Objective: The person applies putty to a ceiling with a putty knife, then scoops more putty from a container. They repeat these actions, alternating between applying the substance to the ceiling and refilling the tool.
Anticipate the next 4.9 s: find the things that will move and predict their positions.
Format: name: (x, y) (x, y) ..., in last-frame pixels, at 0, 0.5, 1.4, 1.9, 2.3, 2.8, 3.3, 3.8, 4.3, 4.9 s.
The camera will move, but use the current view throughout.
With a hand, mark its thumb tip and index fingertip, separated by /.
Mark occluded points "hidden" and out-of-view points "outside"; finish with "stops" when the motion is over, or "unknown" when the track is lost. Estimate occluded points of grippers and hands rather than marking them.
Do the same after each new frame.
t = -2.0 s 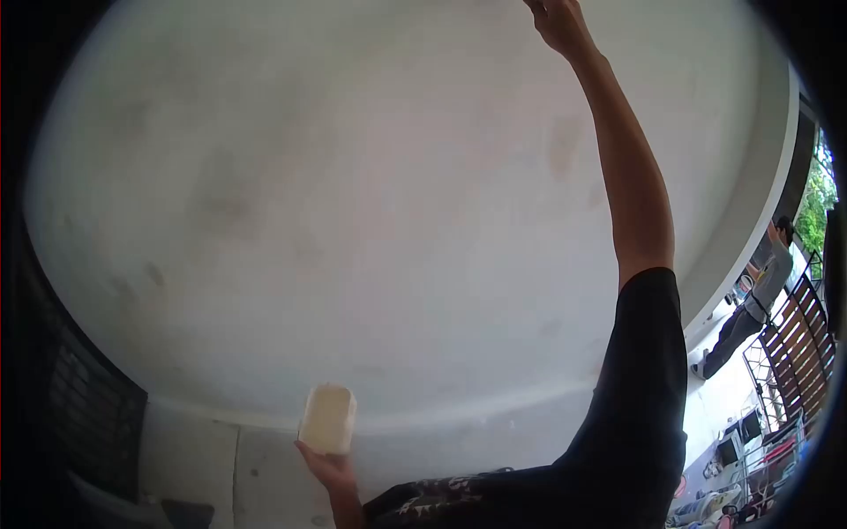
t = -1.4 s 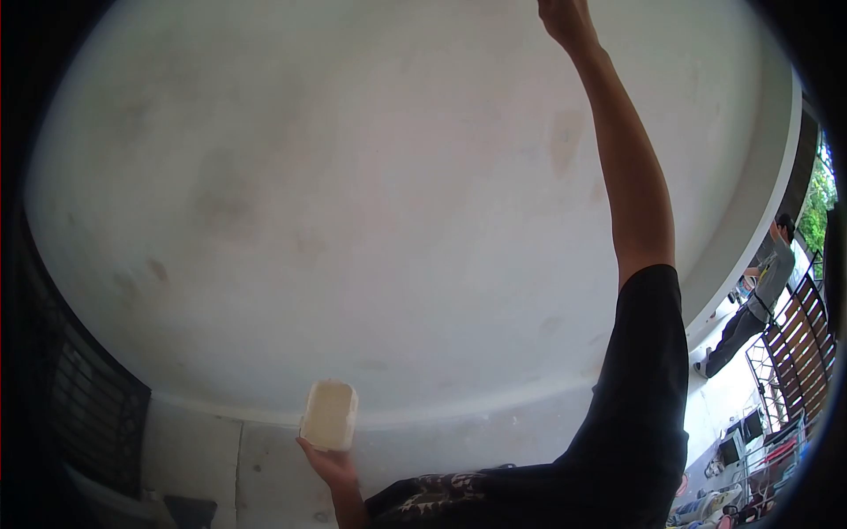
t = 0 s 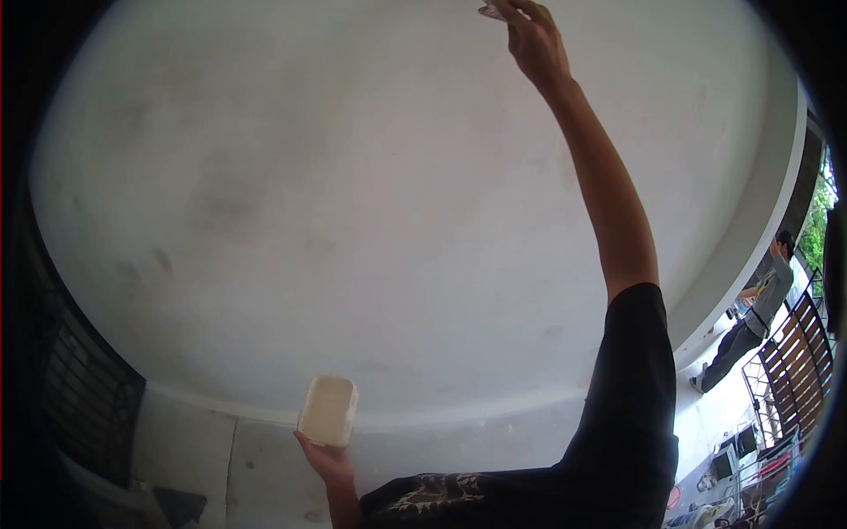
cream plastic putty container: (327, 410) (327, 406) (327, 403) (327, 401) (330, 398) stops
putty knife: (491, 12) (476, 15) (466, 30) (474, 25) (480, 20) outside (484, 17) (493, 9) outside (513, 1)
right hand: (511, 14)/outside (497, 23)/(488, 15) (481, 58)/(463, 49) outside (504, 28)/(492, 18) (507, 3)/outside (499, 42)/(481, 31) (511, 26)/(498, 15) (520, 14)/(522, 7) (536, 11)/(532, 13)

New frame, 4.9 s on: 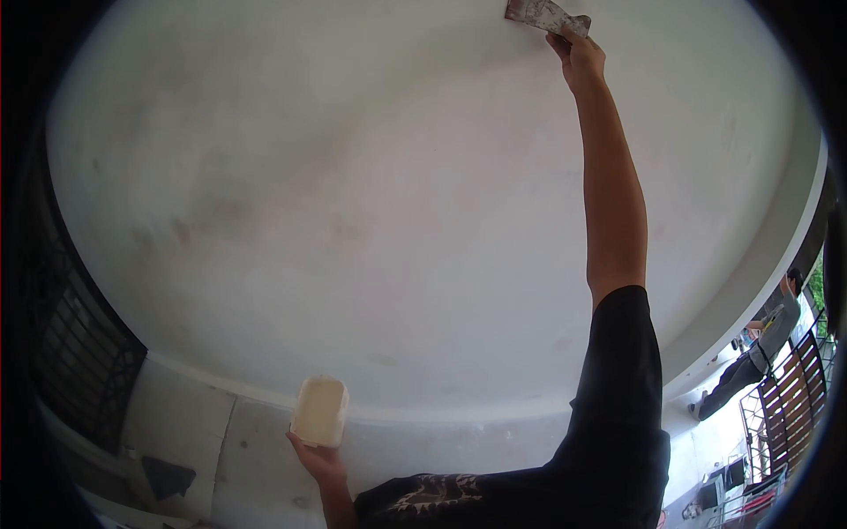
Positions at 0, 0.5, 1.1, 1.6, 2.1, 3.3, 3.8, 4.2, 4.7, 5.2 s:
putty knife: (543, 15) (541, 21) (544, 9) outside (520, 12) (506, 7) hidden hidden hidden (497, 30)
right hand: (566, 27)/(562, 28) (563, 34)/(560, 38) outside (559, 4)/outside (548, 28)/(538, 17) outside outside (516, 3)/outside (512, 11)/outside (506, 17)/(493, 5)

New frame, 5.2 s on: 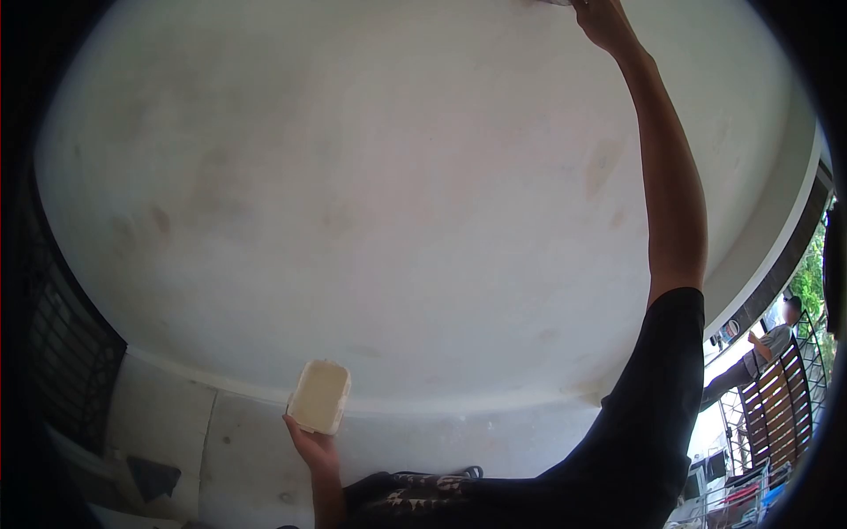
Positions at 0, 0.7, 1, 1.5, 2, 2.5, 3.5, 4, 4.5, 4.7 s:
cream plastic putty container: (319, 395) (321, 395) (321, 396) (321, 396) (311, 401) (316, 409) (346, 414) stops
putty knife: (561, 3) (553, 3) (550, 6) (527, 31) (328, 384) (378, 413) (396, 419) (382, 391) (376, 414) (374, 424)
left hand: (282, 418)/(296, 398) (283, 417)/(297, 398) (284, 416)/(300, 398) (284, 417)/(298, 398) (280, 418)/(288, 405) (285, 427)/(293, 412) (320, 425)/(326, 412) (312, 423)/(325, 412) stops
right hand: outside (569, 1)/outside (563, 2)/outside (547, 29)/(538, 18) (360, 398)/(348, 389) (406, 428)/(388, 419) (411, 407)/(407, 398) (405, 409)/(402, 390) (397, 418)/(388, 403) (394, 427)/(382, 417)

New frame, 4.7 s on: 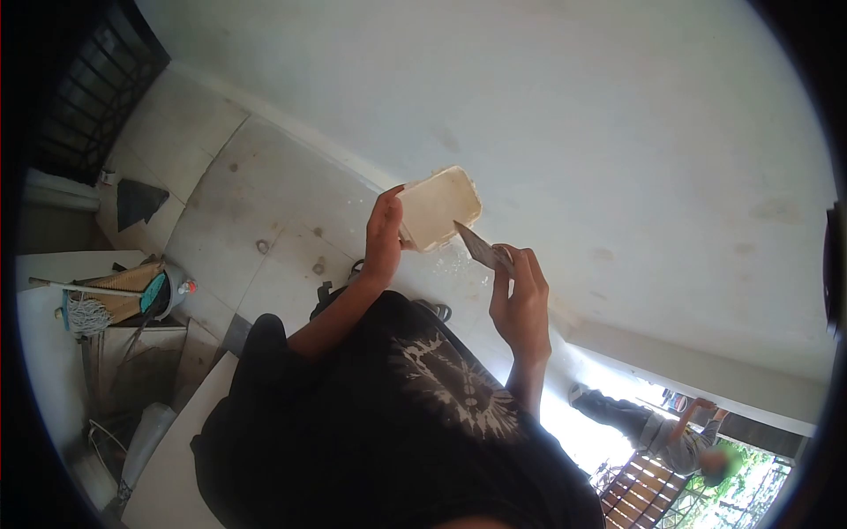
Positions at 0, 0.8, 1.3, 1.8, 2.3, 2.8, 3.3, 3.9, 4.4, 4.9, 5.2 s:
cream plastic putty container: (438, 208) (443, 210) (449, 227) (454, 229) (448, 224) (448, 220) (446, 221) (449, 221) (446, 221) (447, 224) (451, 228)
putty knife: (482, 249) (468, 240) (467, 257) (469, 231) (472, 212) (482, 222) (477, 223) (484, 228) (475, 230) (450, 243) (450, 244)
left hand: (395, 199)/(410, 189) (401, 196)/(418, 187) (409, 203)/(428, 198) (410, 202)/(431, 198) (405, 203)/(425, 198) (403, 203)/(421, 195) (403, 202)/(421, 194) (405, 205)/(423, 197) (401, 206)/(418, 197) (398, 208)/(417, 199) (402, 213)/(422, 205)
right hand: (502, 268)/(500, 249) (495, 262)/(488, 245) (494, 272)/(482, 253) (491, 253)/(482, 234) (495, 245)/(490, 226) (496, 239)/(497, 225) (486, 238)/(485, 226) (499, 243)/(501, 231) (492, 241)/(494, 231) (465, 250)/(466, 238) (466, 256)/(467, 244)

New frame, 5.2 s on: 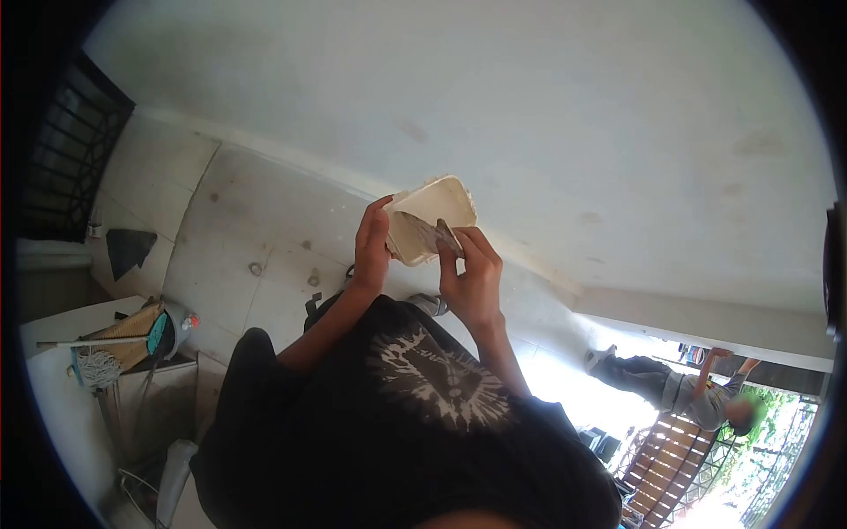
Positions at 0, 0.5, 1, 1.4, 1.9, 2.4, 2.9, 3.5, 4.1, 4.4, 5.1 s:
cream plastic putty container: (430, 218) (431, 220) (434, 219) (432, 221) (438, 218) (444, 219) (445, 221) (443, 218) (443, 220) (447, 221) (448, 226)
putty knife: (429, 234) (445, 235) (449, 231) (451, 242) (459, 238) (491, 217) (448, 230) (435, 226) (460, 216) (438, 226) (457, 242)
left hand: (378, 212)/(397, 201) (381, 210)/(398, 198) (380, 211)/(396, 200) (382, 209)/(401, 199) (390, 207)/(410, 196) (393, 206)/(412, 196) stops
right hand: (446, 244)/(445, 232) (458, 245)/(458, 232) (460, 246)/(460, 230) (457, 255)/(459, 236) (463, 255)/(463, 234) (502, 238)/(504, 225) (465, 248)/(467, 233) (452, 236)/(452, 222) (475, 234)/(473, 218) (454, 259)/(442, 235) (470, 253)/(471, 236)

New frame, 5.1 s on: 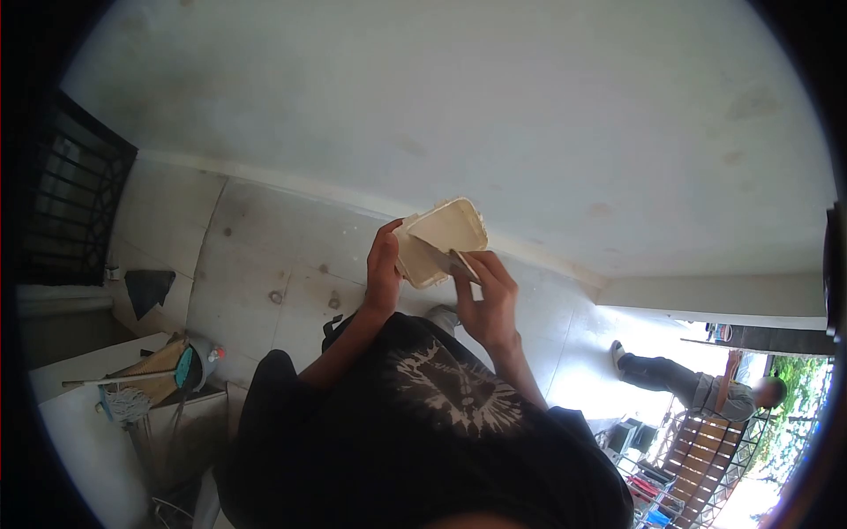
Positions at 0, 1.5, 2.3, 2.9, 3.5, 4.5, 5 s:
putty knife: (446, 259) (463, 250) (455, 247) (464, 252) (442, 252) stops
right hand: (461, 268)/(459, 252) (475, 262)/(476, 248) (467, 259)/(468, 245) (480, 259)/(481, 247) (454, 263)/(455, 247) stops

